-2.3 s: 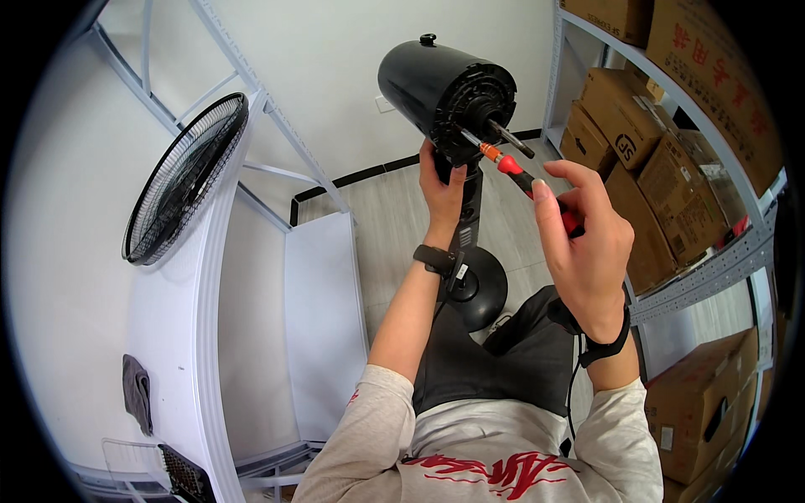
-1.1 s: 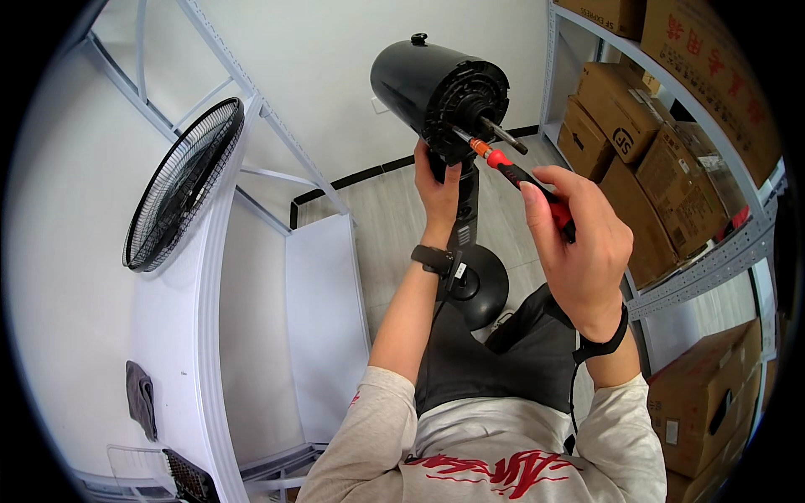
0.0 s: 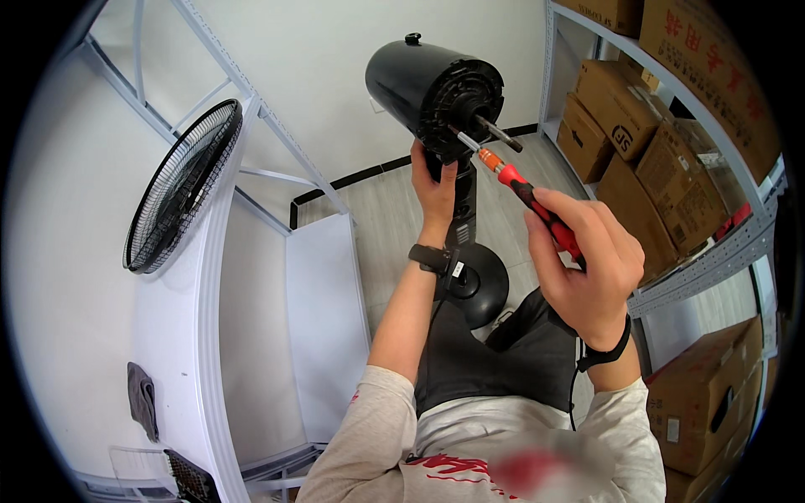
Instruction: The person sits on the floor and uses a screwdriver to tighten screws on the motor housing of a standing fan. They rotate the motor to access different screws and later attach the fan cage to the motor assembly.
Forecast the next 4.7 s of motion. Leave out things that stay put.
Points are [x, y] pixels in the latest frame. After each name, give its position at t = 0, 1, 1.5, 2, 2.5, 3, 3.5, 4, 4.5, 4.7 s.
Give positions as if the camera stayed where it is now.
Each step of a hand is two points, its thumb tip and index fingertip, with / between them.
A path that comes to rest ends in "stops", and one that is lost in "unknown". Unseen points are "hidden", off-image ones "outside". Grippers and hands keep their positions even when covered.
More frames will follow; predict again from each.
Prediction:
red and black screwdriver: [517, 184] [318, 208] [100, 189] [98, 348] [135, 387] [70, 323] stops
left hand: [455, 157]/[426, 131] [365, 215]/[369, 200] [276, 245]/[254, 236] [200, 355]/[194, 368] [198, 393]/[199, 403] [166, 268]/[178, 289] [162, 266]/[173, 277] [151, 265]/[160, 273] [135, 256]/[144, 260] [132, 256]/[139, 257]
right hand: [537, 214]/[545, 195] [399, 235]/[394, 207] [356, 261]/[334, 234] [307, 286]/[282, 276] [273, 249]/[260, 243] [280, 210]/[271, 207] [306, 179]/[302, 176] [306, 182]/[304, 180] [266, 180]/[281, 175] [224, 140]/[266, 141]

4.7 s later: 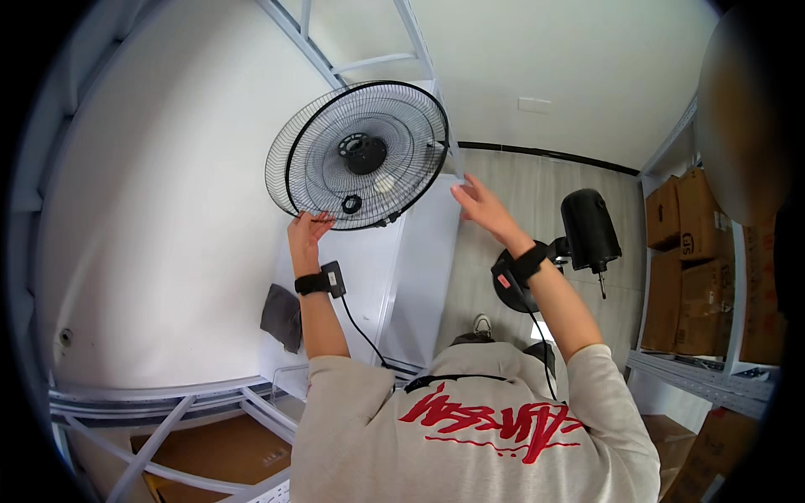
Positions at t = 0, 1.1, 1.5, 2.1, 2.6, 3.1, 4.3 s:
black wire rear fan grille with open hub: [356, 148] [481, 143] [541, 233] [488, 253] [495, 251] [490, 243] [492, 230]
left hand: [309, 212]/[314, 211] [345, 185]/[357, 163] [370, 223]/[390, 189] [386, 288]/[398, 262] [396, 274]/[402, 256] [389, 264]/[393, 250] [393, 268]/[397, 240]
right hand: [452, 188]/[466, 176] [670, 247]/[654, 226] [679, 294]/[665, 285] [607, 269]/[599, 268] [600, 252]/[594, 245] [596, 246]/[589, 238] [591, 218]/[590, 214]

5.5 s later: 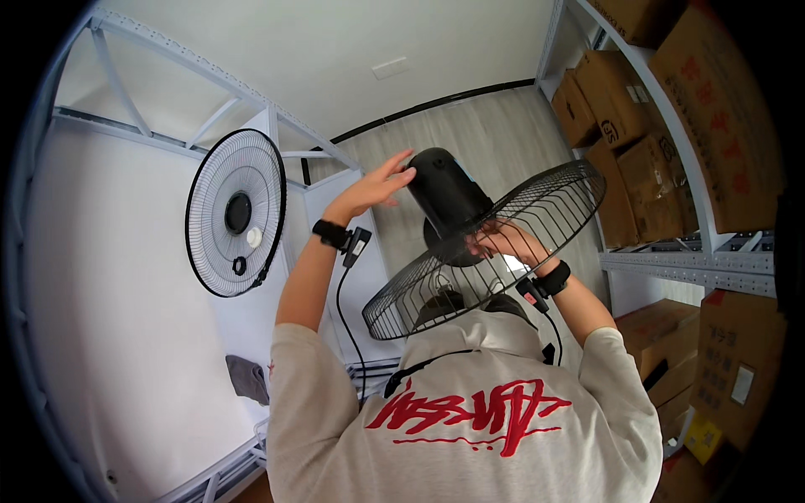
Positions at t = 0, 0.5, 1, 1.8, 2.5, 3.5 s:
black wire rear fan grille with open hub: [478, 236] [478, 235] [477, 200] [476, 148] [472, 131] [469, 121]
left hand: [410, 172]/[409, 155] [443, 161]/[445, 150] [440, 127]/[443, 119] [439, 84]/[440, 81] [425, 85]/[411, 79] [259, 254]/[246, 250]
right hand: [469, 238]/[466, 242] [466, 236]/[468, 243] [469, 201]/[479, 215] [464, 151]/[475, 165] [465, 142]/[471, 148] [428, 253]/[423, 250]

